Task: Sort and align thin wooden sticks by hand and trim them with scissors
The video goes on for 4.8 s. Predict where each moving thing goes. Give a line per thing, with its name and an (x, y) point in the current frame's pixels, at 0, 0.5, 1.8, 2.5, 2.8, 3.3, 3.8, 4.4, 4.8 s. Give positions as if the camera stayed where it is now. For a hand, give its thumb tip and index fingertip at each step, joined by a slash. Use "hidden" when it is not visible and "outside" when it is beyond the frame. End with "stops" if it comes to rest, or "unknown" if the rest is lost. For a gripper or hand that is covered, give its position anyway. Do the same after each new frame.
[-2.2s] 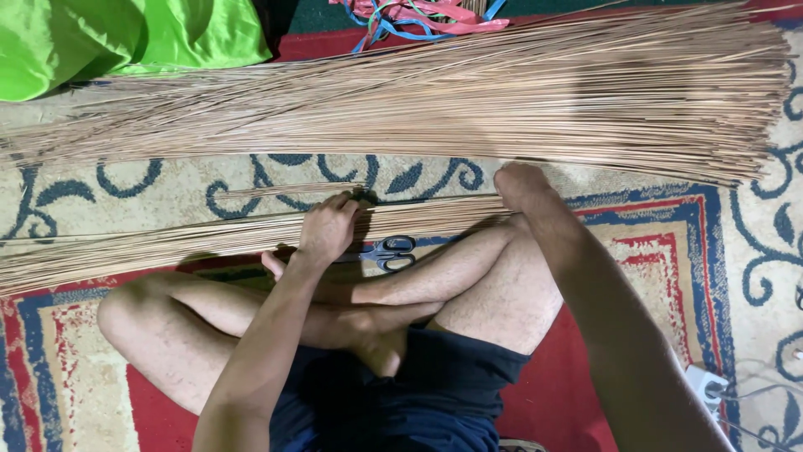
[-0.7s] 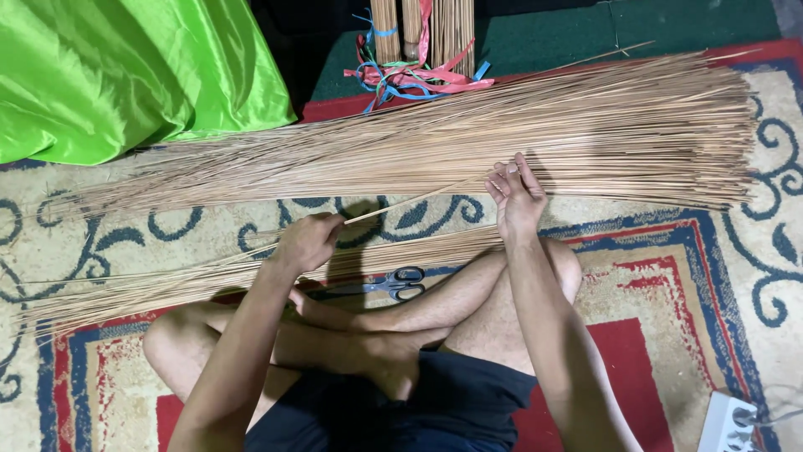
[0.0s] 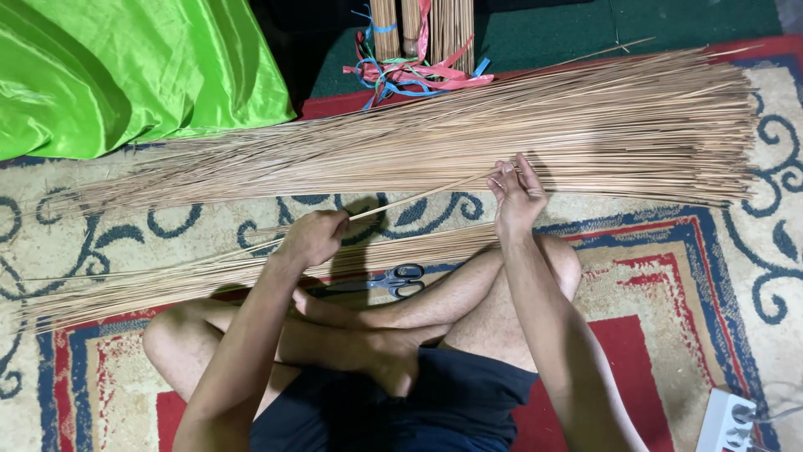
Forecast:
long thin wooden stick: (351, 218) (351, 213) (399, 227) (449, 226) (466, 224) (492, 228) (485, 234) (494, 238) (484, 235)
left hand: (342, 233)/(341, 237) (342, 223)/(341, 226) (352, 247)/(357, 244) (347, 251)/(351, 244) (348, 248)/(351, 243) (366, 255)/(369, 245) (353, 260)/(357, 252) (361, 264)/(368, 258) (350, 261)/(346, 254)
right hand: (507, 165)/(521, 154) (513, 168)/(522, 157) (433, 237)/(431, 235) (426, 240)/(423, 237) (428, 231)/(416, 227) (407, 241)/(397, 241) (396, 248)/(392, 246) (400, 256)/(395, 253) (386, 242)/(384, 245)

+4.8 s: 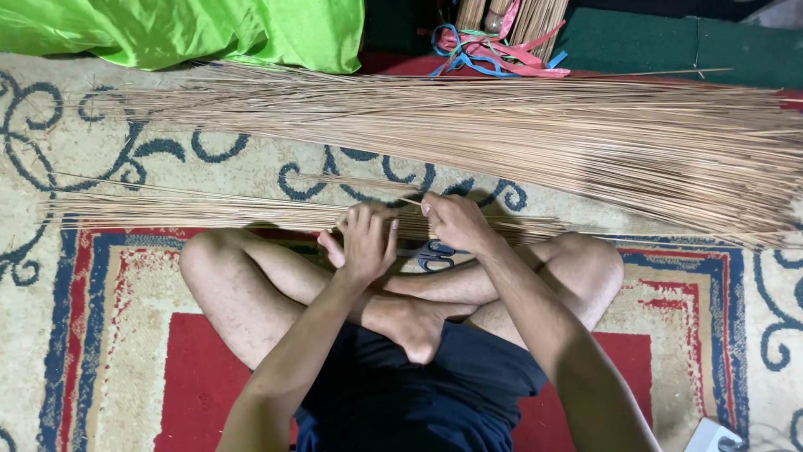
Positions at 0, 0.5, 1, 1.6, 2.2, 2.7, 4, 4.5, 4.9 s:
black-handled scissors: (424, 254) (424, 254) (431, 258) (458, 258) (431, 213) (420, 212) (418, 210) (421, 211) (424, 246)
long thin wooden stick: (533, 226) (529, 230) (541, 223) (548, 226) (557, 251) (554, 251) (566, 278) (560, 281) (565, 287)
left hand: (395, 223)/(392, 215) (392, 194)/(397, 173) (385, 184)/(395, 173) (366, 179)/(376, 168) (376, 206)/(386, 200) (386, 209)/(397, 207) (397, 212)/(413, 213) (382, 234)/(394, 225) (370, 240)/(382, 230)
right hand: (432, 212)/(428, 215) (432, 207)/(428, 216) (440, 256)/(446, 251) (474, 274)/(482, 259) (446, 242)/(465, 226) (438, 234)/(459, 222) (434, 211)/(437, 202) (440, 222)/(445, 202) (434, 248)/(431, 233)

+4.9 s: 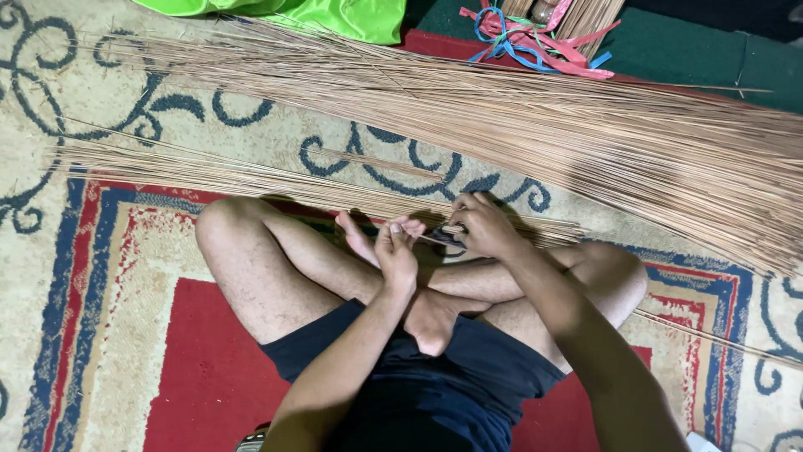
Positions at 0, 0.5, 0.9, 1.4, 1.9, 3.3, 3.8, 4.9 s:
long thin wooden stick: (587, 295) (558, 234) (547, 208) (526, 210) (436, 199) hidden hidden hidden
thin stick tip piece: (391, 78) (391, 78) (391, 78) (391, 78) (391, 78) (367, 48) (355, 52) (384, 90)
left hand: (393, 226)/(406, 217) (321, 150)/(317, 152) (414, 197)/(425, 190) (352, 205)/(360, 165) (346, 208)/(341, 187) (364, 163)/(367, 160) (361, 153)/(363, 150) (362, 97)/(362, 85)
right hand: (455, 241)/(455, 225) (478, 208)/(477, 214) (438, 196)/(439, 197) (470, 211)/(469, 211) (460, 211)/(461, 210) (411, 102)/(409, 111) (408, 114)/(401, 114) (431, 146)/(430, 136)

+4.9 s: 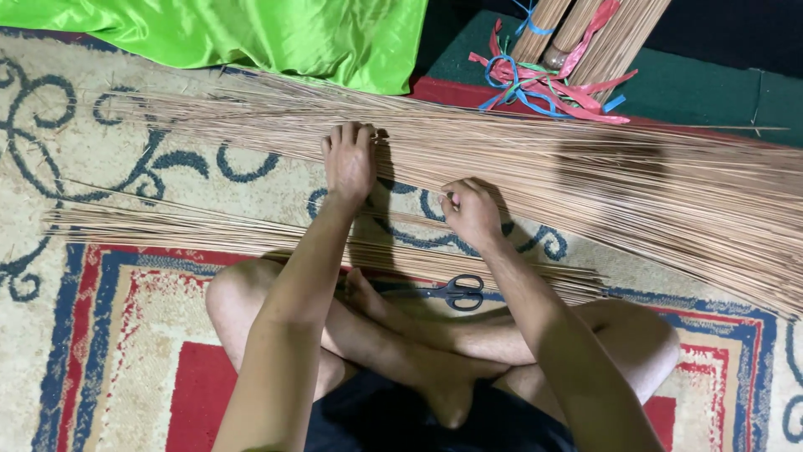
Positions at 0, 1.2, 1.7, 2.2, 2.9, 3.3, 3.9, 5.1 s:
thin stick tip piece: (399, 166) (416, 221) (421, 218) (444, 225) (456, 245) (454, 244) (445, 238) (453, 235)
left hand: (370, 150)/(369, 138) (362, 229)/(360, 228) (384, 225)/(385, 223) (421, 237)/(426, 232) (426, 262)/(435, 248) (360, 253)/(367, 239) (413, 245)/(421, 240) (431, 249)/(439, 240)
right hand: (443, 202)/(442, 191) (482, 228)/(483, 224) (457, 226)/(457, 222) (441, 234)/(445, 231) (462, 257)/(462, 252) (510, 259)/(509, 254) (578, 270)/(575, 268) (562, 276)/(556, 266)

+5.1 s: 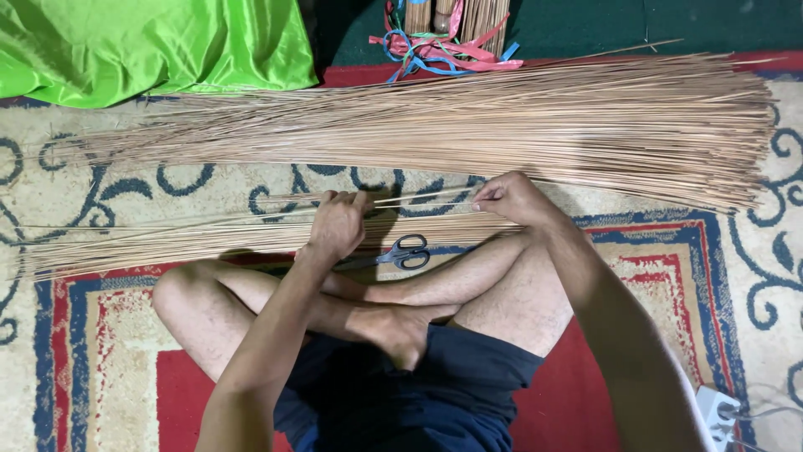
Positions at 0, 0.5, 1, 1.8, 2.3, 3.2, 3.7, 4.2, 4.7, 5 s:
thin stick tip piece: (379, 200) (356, 196) hidden hidden hidden hidden hidden hidden hidden hidden
long thin wooden stick: (376, 207) (337, 207) (347, 216) (343, 215) (362, 222) (402, 219) (435, 217) (481, 220) (493, 229) (503, 226)
left hand: (357, 215)/(363, 205) (333, 213)/(340, 208) (361, 220)/(365, 215) (355, 222)/(354, 223) (371, 232)/(378, 230) (327, 235)/(330, 232) (347, 233)/(351, 229) (364, 234)/(376, 228) (367, 235)/(379, 232) (385, 237)/(385, 227)
right hand: (477, 210)/(470, 203) (508, 166)/(517, 157) (497, 170)/(515, 158) (506, 170)/(521, 158) (413, 226)/(409, 221) (461, 219)/(459, 220) (435, 223)/(436, 225) (416, 231)/(410, 226) (417, 234)/(407, 236) (421, 223)/(420, 225)

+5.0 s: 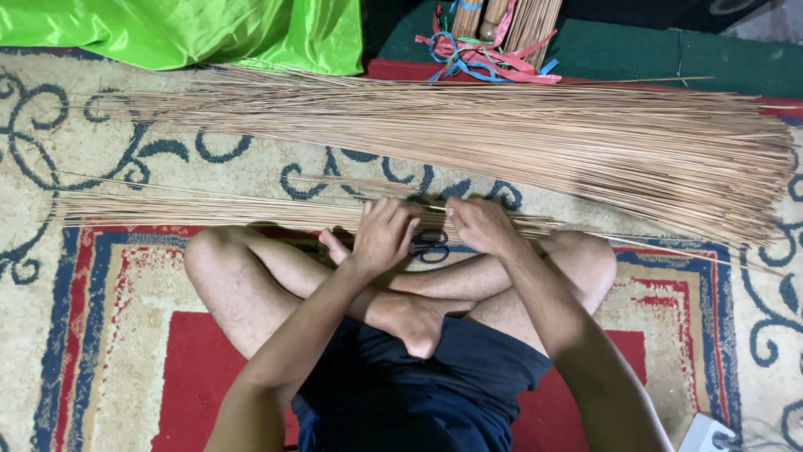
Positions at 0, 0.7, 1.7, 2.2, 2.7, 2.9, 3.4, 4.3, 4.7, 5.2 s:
black-handled scissors: (420, 247) (420, 247) (428, 263) (428, 213) (396, 210) (394, 211) (394, 207) (407, 243) (411, 250) (411, 250)
long thin wooden stick: (533, 226) (532, 232) (531, 238) (550, 261) (543, 259) (541, 259) (543, 262) (550, 269) (549, 257) (527, 228)
left hand: (419, 222)/(419, 213) (376, 190)/(377, 179) (361, 184)/(364, 176) (377, 203)/(379, 195) (381, 213)/(380, 201) (382, 214)/(381, 201) (385, 212)/(384, 204) (379, 239)/(380, 229) (344, 211)/(345, 203) (339, 184)/(315, 166)
right hand: (453, 214)/(451, 217) (454, 212)/(459, 224) (444, 276)/(451, 260) (440, 238)/(458, 225) (407, 233)/(438, 224) (405, 235)/(434, 225) (404, 230)/(429, 214) (420, 241)/(420, 233) (431, 234)/(433, 249) (428, 208)/(426, 216)

